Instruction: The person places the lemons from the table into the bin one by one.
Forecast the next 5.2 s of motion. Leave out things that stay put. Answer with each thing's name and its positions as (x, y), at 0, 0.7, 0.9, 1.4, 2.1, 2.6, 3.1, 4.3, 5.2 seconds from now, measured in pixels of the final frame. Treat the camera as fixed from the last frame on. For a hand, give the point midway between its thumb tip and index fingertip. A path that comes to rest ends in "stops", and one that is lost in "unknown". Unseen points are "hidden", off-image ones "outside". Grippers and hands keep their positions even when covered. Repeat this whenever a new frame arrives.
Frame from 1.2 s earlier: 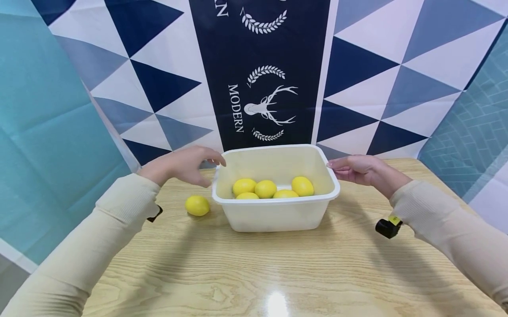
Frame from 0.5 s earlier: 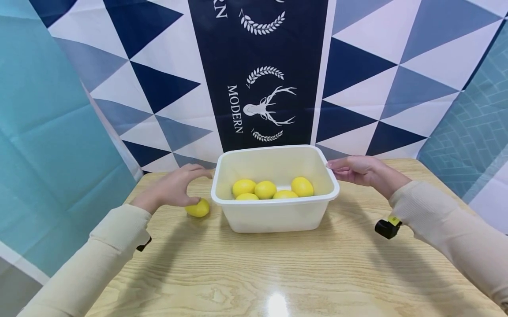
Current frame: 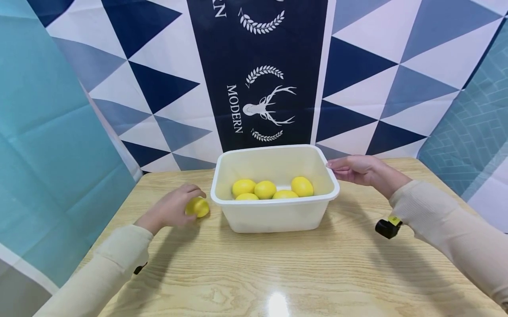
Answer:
yellow lemon: (198, 208) (200, 209) (201, 207) (200, 208) (197, 214) (199, 223) (201, 227) (193, 222) (195, 192)
left hand: (208, 207) (210, 211) (211, 208) (209, 209) (208, 215) (209, 224) (212, 229) (204, 224) (207, 198)

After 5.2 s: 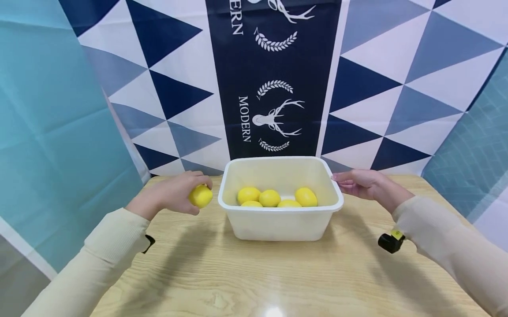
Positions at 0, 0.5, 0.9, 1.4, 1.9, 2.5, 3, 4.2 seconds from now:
yellow lemon: (201, 195) (211, 179) (226, 173) (249, 165) (264, 163) (281, 170) (288, 188) (288, 188)
left hand: (212, 201) (222, 185) (237, 178) (259, 170) (276, 167) (294, 173) (304, 172) (232, 165)

